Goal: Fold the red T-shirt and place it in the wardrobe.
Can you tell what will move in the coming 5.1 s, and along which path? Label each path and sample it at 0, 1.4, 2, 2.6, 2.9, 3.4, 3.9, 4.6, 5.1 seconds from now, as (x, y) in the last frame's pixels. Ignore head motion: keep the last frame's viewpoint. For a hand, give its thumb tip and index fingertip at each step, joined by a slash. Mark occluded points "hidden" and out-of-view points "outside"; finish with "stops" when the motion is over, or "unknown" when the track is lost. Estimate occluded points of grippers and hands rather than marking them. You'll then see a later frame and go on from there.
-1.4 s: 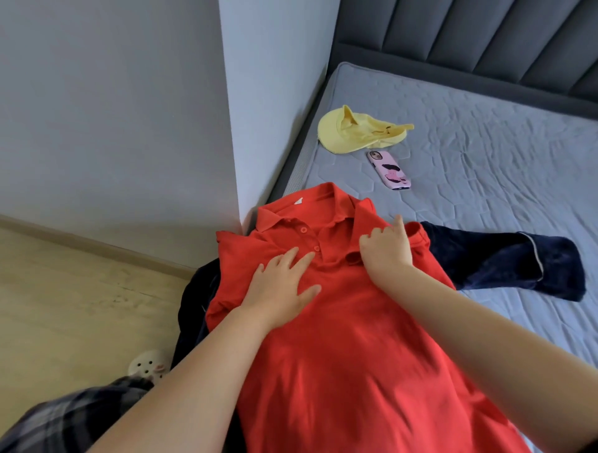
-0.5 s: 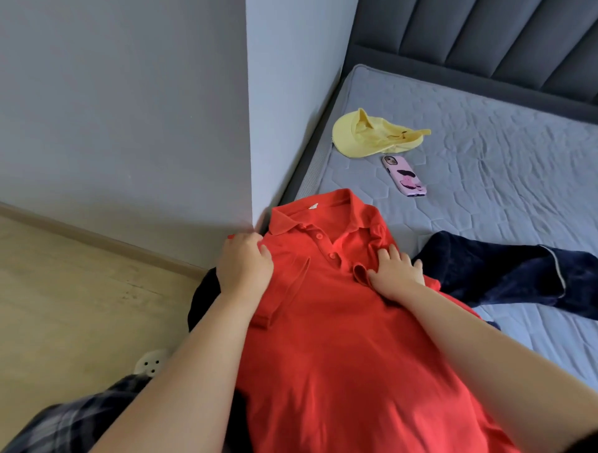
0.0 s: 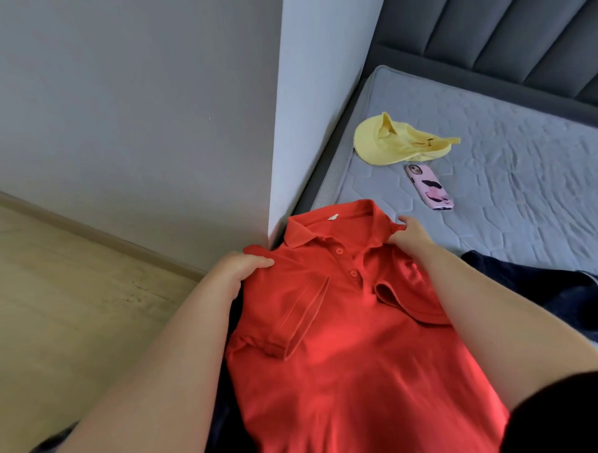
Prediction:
red polo T-shirt: (355, 341) (426, 445) (420, 437) (404, 419) (403, 413) (386, 346) (408, 423) outside outside
left hand: (274, 262)/(264, 261) (340, 371)/(353, 376) (360, 355)/(367, 324) (331, 326)/(302, 293) (302, 325)/(297, 312) (284, 171)/(297, 161) (320, 289)/(337, 288) outside/(338, 372) outside
right hand: (388, 240)/(398, 220) (475, 324)/(464, 311) (476, 330)/(463, 310) (414, 292)/(380, 253) (427, 310)/(421, 287) (443, 193)/(444, 185) (518, 267)/(501, 256) (483, 369)/(416, 330) (503, 369)/(495, 359)

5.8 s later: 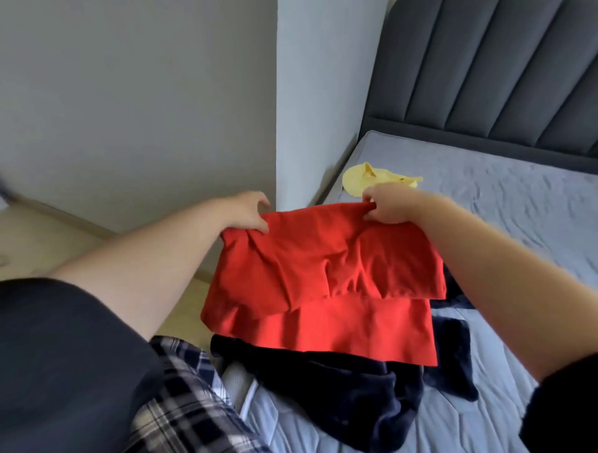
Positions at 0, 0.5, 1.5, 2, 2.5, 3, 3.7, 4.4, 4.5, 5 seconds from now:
red polo T-shirt: (329, 280) (321, 306) (317, 309) (321, 318) (327, 314) (324, 317) (291, 291) (267, 295) (264, 305) (275, 308)
left hand: (266, 231)/(272, 211) (279, 316)/(299, 286) (289, 293)/(287, 297) (285, 300)/(274, 275) (304, 288)/(299, 257) (338, 330)/(338, 307) (255, 248)/(288, 267) (233, 300)/(236, 288) (240, 303)/(237, 296) (241, 278)/(238, 294)
right hand: (362, 217)/(365, 206) (343, 331)/(341, 289) (349, 310)/(365, 331) (374, 294)/(389, 283) (425, 290)/(422, 309) (389, 305)/(407, 315) (304, 254)/(302, 262) (294, 267)/(309, 246) (277, 287)/(292, 257) (290, 275)/(299, 286)

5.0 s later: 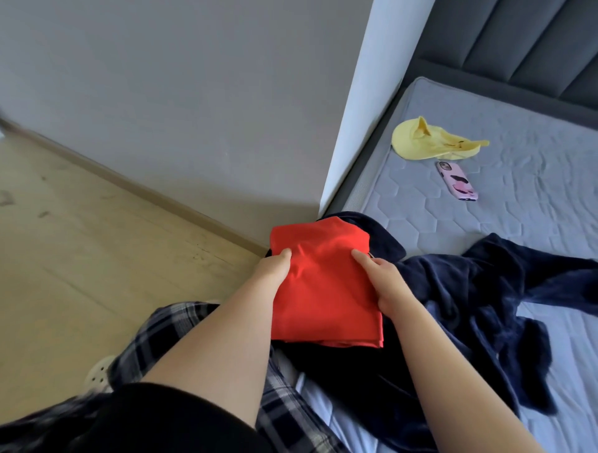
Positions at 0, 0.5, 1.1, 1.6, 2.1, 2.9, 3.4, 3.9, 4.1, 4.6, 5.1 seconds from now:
red polo T-shirt: (325, 285) (345, 290) (345, 291) (342, 290) (340, 291) (291, 204) (72, 117) outside hidden hidden hidden
left hand: (287, 247)/(279, 263) (342, 251)/(335, 218) (346, 284)/(346, 248) (328, 271)/(322, 244) (342, 275)/(333, 246) (248, 200)/(260, 213) (49, 144)/(108, 169) outside unknown
right hand: (349, 250)/(354, 262) (375, 271)/(382, 268) (383, 235)/(387, 243) (364, 280)/(383, 253) (362, 277)/(355, 280) (299, 163)/(295, 166) (104, 85)/(103, 99) outside outside unknown

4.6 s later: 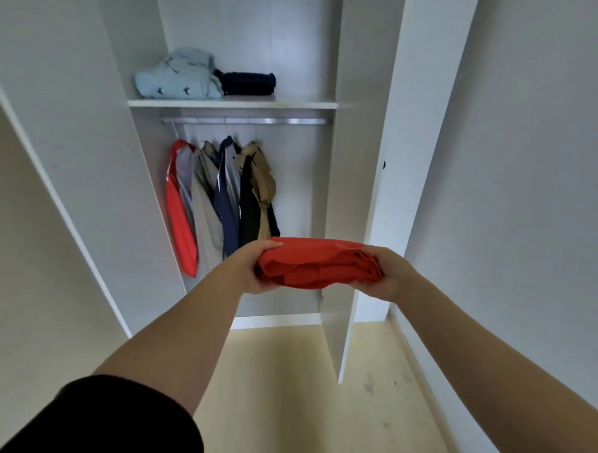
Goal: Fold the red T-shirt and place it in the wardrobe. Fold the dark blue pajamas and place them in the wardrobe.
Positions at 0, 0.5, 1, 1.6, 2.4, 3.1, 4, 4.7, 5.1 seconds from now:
red polo T-shirt: (320, 262) (248, 117) (230, 29) (235, 78) (233, 79) (233, 79) hidden hidden hidden
left hand: (287, 248)/(287, 251) (225, 112)/(228, 116) (209, 22)/(213, 24) (240, 91)/(240, 81) (244, 96)/(246, 93) (292, 141)/(295, 118) outside outside outside
right hand: (350, 254)/(342, 252) (275, 112)/(269, 114) (256, 28)/(252, 22) (246, 92)/(250, 83) (257, 92)/(264, 96) (313, 139)/(322, 125) outside outside outside

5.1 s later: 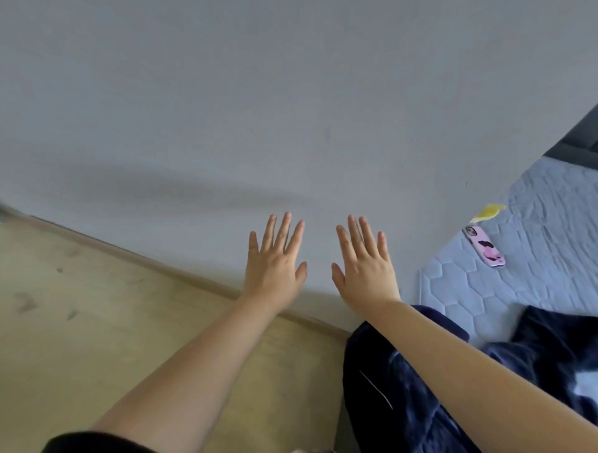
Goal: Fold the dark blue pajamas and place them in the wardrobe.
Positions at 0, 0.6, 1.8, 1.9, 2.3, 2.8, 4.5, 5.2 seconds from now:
dark blue velvet pajama top: (411, 397) (411, 397) outside (520, 449) (509, 429) outside (521, 451) (517, 444)
left hand: (307, 258)/(299, 216) (362, 364)/(361, 325) (416, 373)/(423, 369) (403, 380)/(403, 373) (413, 407)/(398, 380) (402, 400)/(393, 374) (398, 389)/(406, 382) unknown
right hand: (334, 261)/(342, 224) (408, 350)/(414, 318) (546, 393)/(537, 371) (565, 395)/(563, 367) (449, 414)/(469, 372) (485, 409)/(484, 366) (447, 404)/(445, 393) (487, 382)/(485, 389)

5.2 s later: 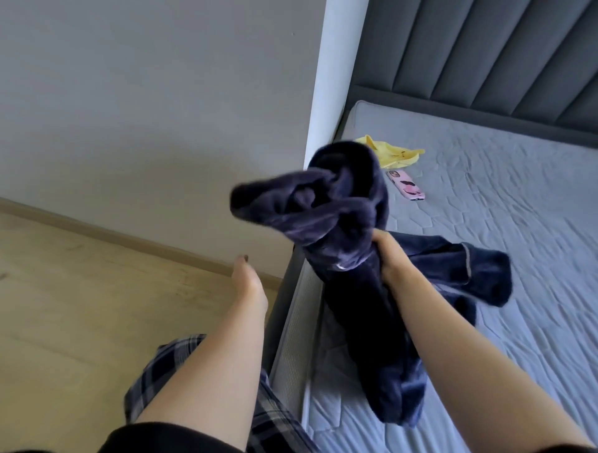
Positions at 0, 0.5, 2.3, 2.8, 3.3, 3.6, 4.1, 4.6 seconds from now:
dark blue velvet pajama top: (369, 266) (335, 284) (356, 279) (356, 270) (348, 250) (354, 263) (357, 289) (358, 295)
right hand: (360, 237)/(353, 238) (384, 287)/(387, 286) (352, 312)/(345, 318) (417, 218)/(413, 221) (367, 245)/(377, 201) (331, 305)/(338, 295) (308, 277)/(308, 245) (332, 292)/(321, 277)

